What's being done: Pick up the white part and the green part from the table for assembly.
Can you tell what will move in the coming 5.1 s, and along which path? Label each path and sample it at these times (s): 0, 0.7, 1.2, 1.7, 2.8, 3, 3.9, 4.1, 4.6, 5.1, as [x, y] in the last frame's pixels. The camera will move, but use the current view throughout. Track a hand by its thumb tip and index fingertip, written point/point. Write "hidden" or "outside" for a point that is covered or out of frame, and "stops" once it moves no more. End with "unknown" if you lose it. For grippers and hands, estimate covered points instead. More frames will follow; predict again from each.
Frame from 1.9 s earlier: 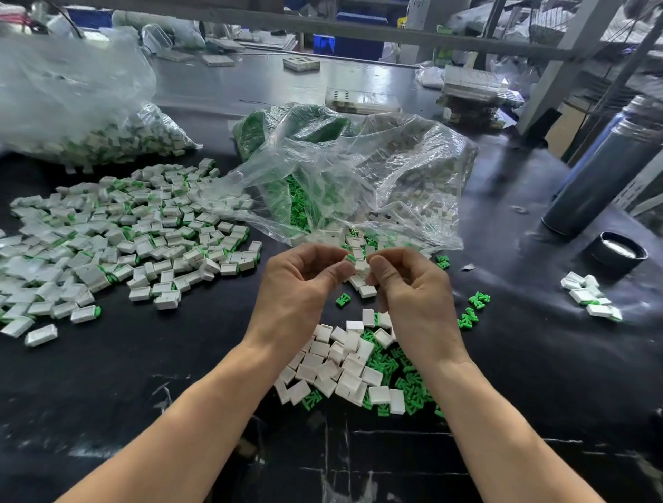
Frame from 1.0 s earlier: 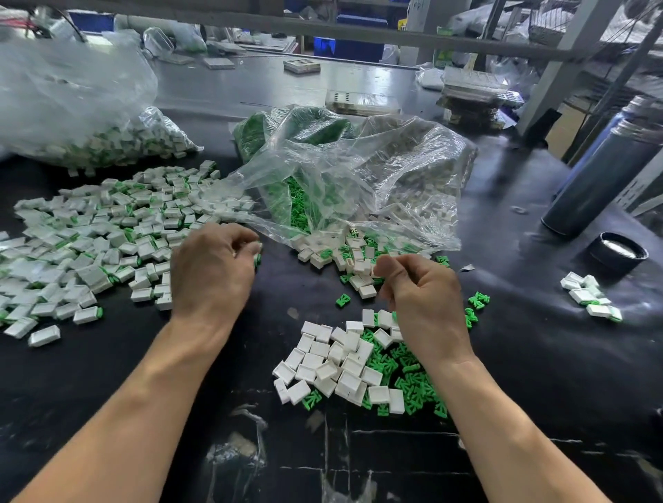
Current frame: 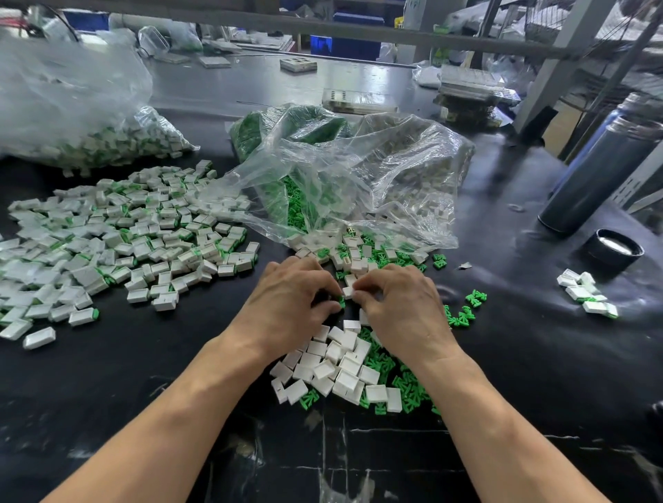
white plastic casing: [348, 292] [346, 297] [347, 263] [352, 258] [361, 275] [364, 274] [348, 273] [346, 273] [345, 281] [344, 267]
green plastic insert: [341, 302] [355, 280] [366, 263] hidden [362, 266] [360, 268] [350, 274] [348, 275] [348, 272] [348, 269]
left hand: [342, 301]/[344, 290] [351, 290]/[343, 277] [346, 271]/[346, 259] [337, 263]/[341, 256] [344, 267]/[354, 284] [354, 267]/[362, 284] [348, 282]/[347, 280] [346, 281]/[344, 280] [339, 289]/[346, 285] [344, 276]/[346, 271]
right hand: [353, 285]/[352, 280] [362, 272]/[358, 268] [371, 261]/[369, 258] [366, 262]/[368, 250] [367, 258]/[368, 258] [368, 258]/[369, 257] [356, 272]/[357, 277] [353, 275]/[354, 276] [348, 286]/[350, 285] [362, 268]/[353, 280]

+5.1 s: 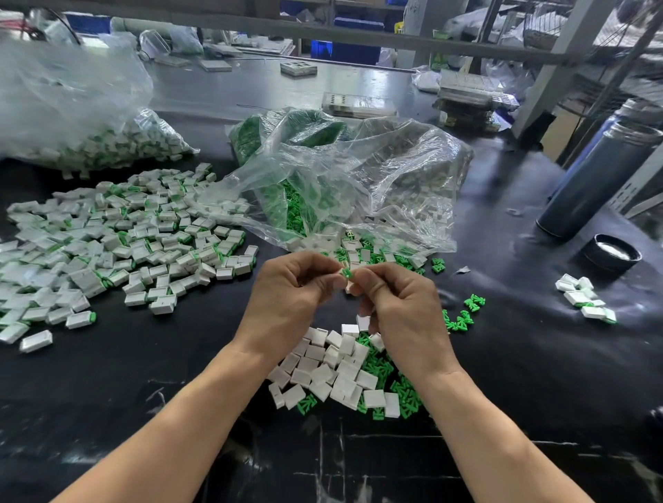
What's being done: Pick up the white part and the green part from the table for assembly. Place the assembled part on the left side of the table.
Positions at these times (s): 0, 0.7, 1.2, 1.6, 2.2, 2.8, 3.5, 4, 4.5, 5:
white plastic casing: [341, 273] [367, 282] [368, 282] [368, 281] hidden hidden hidden hidden hidden hidden
green plastic insert: [346, 273] [371, 279] [371, 279] [371, 278] hidden hidden hidden hidden hidden hidden
white plastic casing: [363, 323] [363, 323] [363, 323] [363, 323] [363, 323] [363, 323] [363, 323] [366, 320] [352, 271] [345, 268]
left hand: [342, 280]/[344, 275] [368, 288]/[371, 284] [373, 285]/[373, 284] [374, 285]/[373, 284] [295, 266]/[296, 259] [289, 264]/[297, 253] [346, 301]/[359, 290] [374, 319]/[362, 317] [353, 277]/[357, 258] [344, 264]/[342, 262]
right hand: [360, 272]/[351, 284] [378, 250]/[330, 282] [383, 262]/[336, 289] [384, 261]/[343, 298] [383, 249]/[382, 294] [420, 268]/[410, 263] [386, 283]/[388, 285] [384, 285]/[389, 289] [381, 282]/[387, 284] [369, 269]/[368, 265]

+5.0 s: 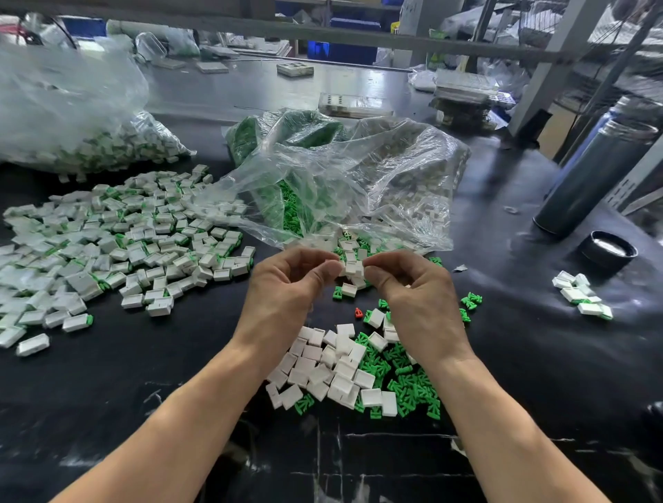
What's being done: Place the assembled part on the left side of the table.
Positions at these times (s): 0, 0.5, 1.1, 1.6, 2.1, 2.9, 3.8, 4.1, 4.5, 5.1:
white plastic casing: [341, 268] [338, 275] [337, 278] [337, 280] [336, 278] [346, 271] [344, 280] [343, 280] [352, 271] [365, 278]
green plastic insert: hidden [350, 271] [348, 275] [350, 277] [348, 276] [353, 268] hidden hidden [360, 268] [370, 274]
left hand: [340, 263]/[338, 262] [348, 282]/[340, 275] [339, 292]/[334, 282] [340, 292]/[346, 272] [338, 287]/[343, 270] [348, 280]/[350, 272] [329, 290]/[344, 285] [332, 288]/[345, 283] [358, 276]/[353, 271] [371, 282]/[370, 285]
right hand: [366, 269]/[364, 265] [354, 267]/[358, 265] [353, 273]/[356, 274] [354, 276]/[353, 280] [349, 274]/[349, 279] [360, 265]/[358, 265] [350, 282]/[346, 281] [351, 282]/[344, 281] [383, 236]/[342, 291] [383, 254]/[339, 288]

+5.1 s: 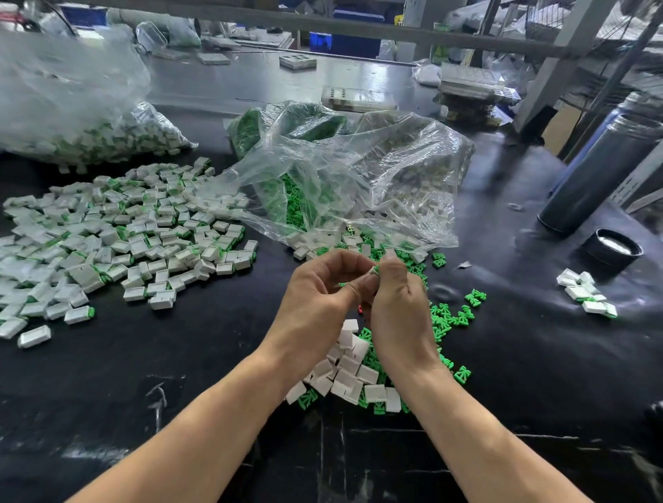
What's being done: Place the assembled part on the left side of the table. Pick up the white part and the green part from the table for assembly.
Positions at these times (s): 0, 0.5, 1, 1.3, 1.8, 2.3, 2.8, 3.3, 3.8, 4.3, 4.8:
white plastic casing: [370, 273] [367, 272] [361, 266] [333, 269] hidden hidden hidden hidden hidden hidden hidden
green plastic insert: [375, 270] [371, 269] [368, 263] [338, 268] hidden hidden hidden hidden hidden hidden hidden
white plastic casing: [353, 285] [353, 285] [353, 285] [353, 285] [353, 285] [349, 280] [346, 275] [342, 270] [346, 269] [345, 265] [340, 271]
green plastic insert: hidden hidden hidden [340, 288] [340, 288] [344, 287] [346, 276] [347, 264] [358, 260] [355, 261] [348, 267]
left hand: [376, 277]/[375, 280] [371, 278]/[373, 280] [365, 272]/[364, 274] [337, 272]/[336, 271] [228, 246]/[221, 229] [307, 270]/[314, 262] [314, 274]/[321, 269] [342, 277]/[345, 258] [345, 277]/[345, 267] [357, 284]/[340, 264] [356, 286]/[345, 272]
right hand: [389, 249]/[344, 283] [384, 253]/[343, 291] [385, 240]/[351, 289] [364, 261]/[365, 264] [388, 249]/[383, 280] [333, 284]/[334, 265] [340, 271]/[346, 280] [354, 256]/[345, 263] [368, 250]/[356, 258] [365, 253]/[354, 263] [356, 258]/[348, 267]

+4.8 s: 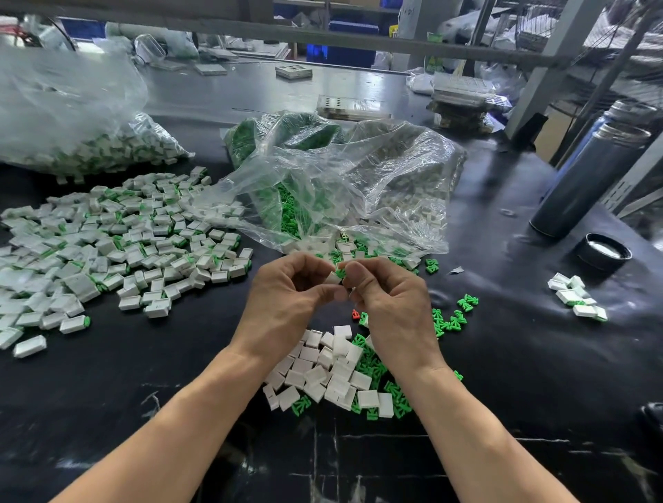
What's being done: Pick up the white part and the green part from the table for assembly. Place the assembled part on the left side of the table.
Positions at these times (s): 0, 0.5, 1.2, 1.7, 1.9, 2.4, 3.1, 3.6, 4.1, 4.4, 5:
white plastic casing: [333, 278] [334, 275] [331, 282] [331, 285] [332, 283] [346, 270] [358, 274] [362, 274] [352, 274] [345, 273] [333, 272]
green plastic insert: [340, 274] [339, 274] [335, 282] [342, 276] [345, 274] [353, 267] [362, 270] hidden hidden hidden [336, 271]
left hand: [349, 293]/[338, 279] [336, 282]/[334, 280] [317, 293]/[333, 286] [325, 292]/[333, 287] [322, 292]/[330, 288] [351, 277]/[345, 271] [358, 282]/[359, 280] [364, 282]/[362, 284] [363, 280]/[362, 281] [358, 276]/[355, 277] [334, 281]/[333, 272]
right hand: [348, 265]/[340, 274] [350, 268]/[344, 273] [347, 282]/[339, 279] [341, 286]/[334, 283] [341, 284]/[334, 282] [371, 240]/[330, 296] [374, 249]/[337, 300] [375, 260]/[337, 288] [374, 263]/[339, 303] [379, 247]/[335, 297] [343, 276]/[337, 273]

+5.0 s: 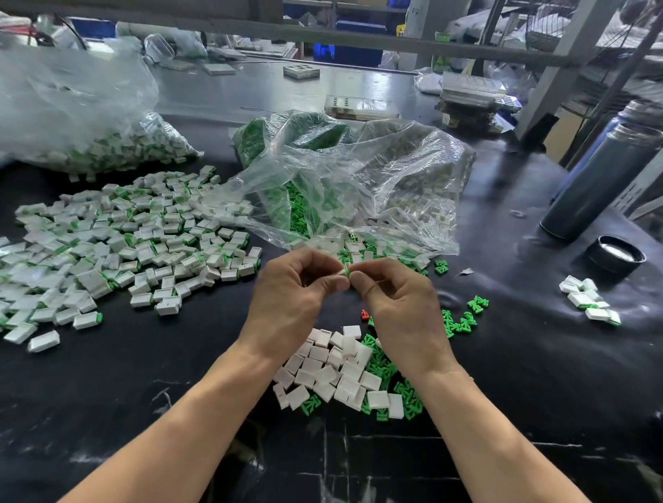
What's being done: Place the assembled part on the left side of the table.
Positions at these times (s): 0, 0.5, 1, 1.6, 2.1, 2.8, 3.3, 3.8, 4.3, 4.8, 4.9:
white plastic casing: [343, 272] [329, 274] [229, 249] hidden hidden hidden hidden hidden hidden hidden hidden
white plastic casing: hidden hidden [322, 338] [322, 338] [327, 318] [352, 282] [341, 260] [347, 264] [344, 273] stops
left hand: [344, 281]/[343, 272] [331, 279]/[331, 273] [237, 251]/[234, 241] [329, 336]/[319, 323] [334, 320]/[333, 315] [359, 291]/[353, 277] [341, 267]/[340, 253] [341, 267]/[349, 263] [337, 266]/[348, 279] stops
right hand: [354, 276]/[347, 273] [362, 276]/[358, 272] [372, 273]/[370, 279] [367, 300]/[372, 303] [362, 317]/[373, 312] [361, 270]/[368, 270] [371, 259]/[377, 262] [366, 264]/[372, 258] [357, 275]/[361, 253] [352, 277]/[357, 257] [351, 278]/[356, 258]

